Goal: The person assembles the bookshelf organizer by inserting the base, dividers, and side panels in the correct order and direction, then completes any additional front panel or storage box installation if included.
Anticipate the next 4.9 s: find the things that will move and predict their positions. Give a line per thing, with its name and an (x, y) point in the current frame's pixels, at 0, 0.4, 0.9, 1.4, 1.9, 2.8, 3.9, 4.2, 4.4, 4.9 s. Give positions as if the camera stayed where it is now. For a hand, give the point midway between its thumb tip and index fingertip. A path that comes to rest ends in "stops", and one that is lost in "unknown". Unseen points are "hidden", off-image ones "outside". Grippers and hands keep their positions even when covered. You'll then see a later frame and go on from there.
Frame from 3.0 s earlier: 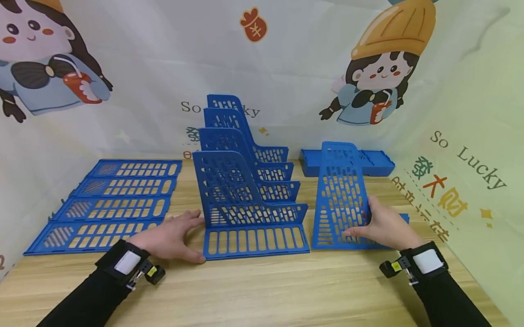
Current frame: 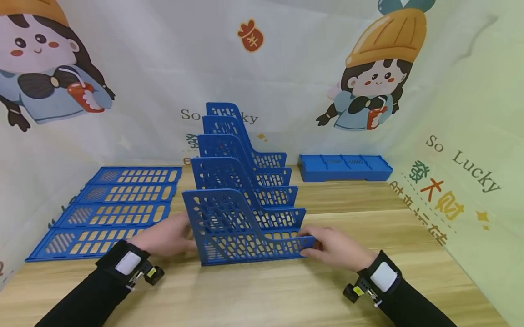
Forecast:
blue L-shaped perforated side panel: (232, 233) (232, 234) (219, 238) (249, 254) (283, 265) (283, 263) (302, 256) (316, 261) (322, 262) (316, 270)
blue file rack divider assembly: (242, 177) (242, 178) (239, 177) (257, 180) (270, 184) (275, 188) (291, 189) (296, 189) (300, 192) (291, 203)
blue flat slotted base plate: (116, 210) (116, 210) (116, 210) (116, 210) (116, 210) (115, 210) (154, 227) (168, 232) (175, 235) (176, 238)
left hand: (211, 220) (202, 190) (187, 191) (190, 210) (197, 223) (152, 210) (193, 245) (207, 251) (213, 254) (198, 221)
right hand: (291, 242) (296, 245) (313, 225) (329, 210) (332, 206) (309, 207) (337, 208) (346, 210) (349, 210) (275, 157)

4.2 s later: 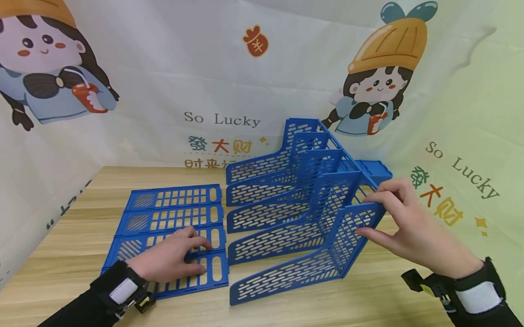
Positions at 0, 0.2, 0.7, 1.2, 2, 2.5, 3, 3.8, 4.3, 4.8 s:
blue L-shaped perforated side panel: (319, 263) (325, 265) (320, 272) (291, 284) (291, 292) (292, 299) (293, 298) (295, 300) (292, 295) (292, 295)
blue file rack divider assembly: (300, 193) (304, 195) (295, 206) (319, 188) (323, 194) (322, 195) (322, 194) (319, 194) stops
blue flat slotted base plate: (170, 233) (178, 236) (178, 239) (178, 238) (186, 239) hidden hidden hidden (185, 241) (185, 240)
left hand: (208, 253) (215, 256) (200, 223) (191, 234) (197, 236) unknown
right hand: (349, 214) (352, 214) (280, 160) (248, 158) (261, 162) (261, 164) (261, 165) (247, 163) (231, 189) (235, 183)

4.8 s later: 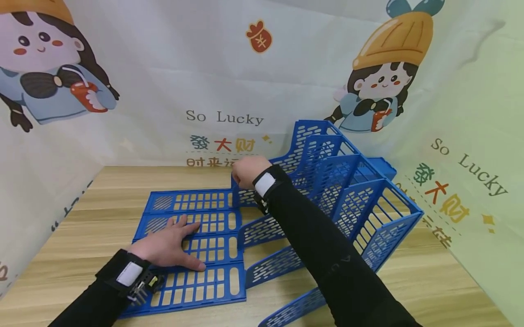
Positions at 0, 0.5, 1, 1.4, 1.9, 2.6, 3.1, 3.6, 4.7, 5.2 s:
blue L-shaped perforated side panel: (309, 302) (309, 302) (309, 302) (309, 302) (309, 302) (309, 302) (309, 302) (309, 302) hidden (339, 250)
blue file rack divider assembly: (321, 193) (316, 192) (315, 192) (314, 191) (313, 191) (312, 191) (311, 191) (307, 191) stops
right hand: (239, 183) (234, 187) (228, 222) (228, 206) (226, 206) (249, 262) (243, 248) (229, 238) unknown

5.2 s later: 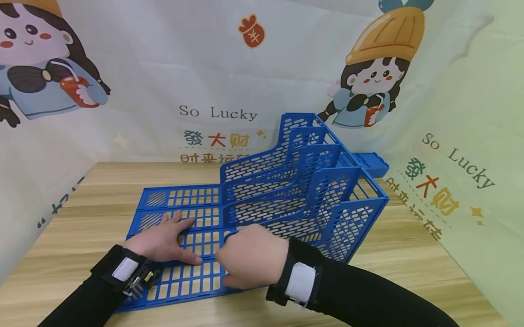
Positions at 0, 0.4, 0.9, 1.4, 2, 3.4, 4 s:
blue L-shaped perforated side panel: (332, 243) (279, 272) (285, 270) (276, 272) (296, 264) (296, 264) (300, 257)
blue file rack divider assembly: (298, 188) (298, 188) (310, 183) (288, 184) (285, 175) (272, 189) (280, 191)
left hand: (198, 232) (198, 232) (182, 231) (183, 231) (195, 231) (156, 237) (142, 263)

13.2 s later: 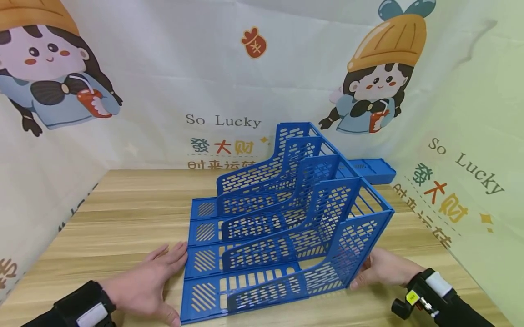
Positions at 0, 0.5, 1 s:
blue L-shaped perforated side panel: (323, 274) (301, 276) (303, 286)
left hand: (186, 276) (186, 276) (187, 262)
right hand: (332, 261) (313, 266) (321, 253)

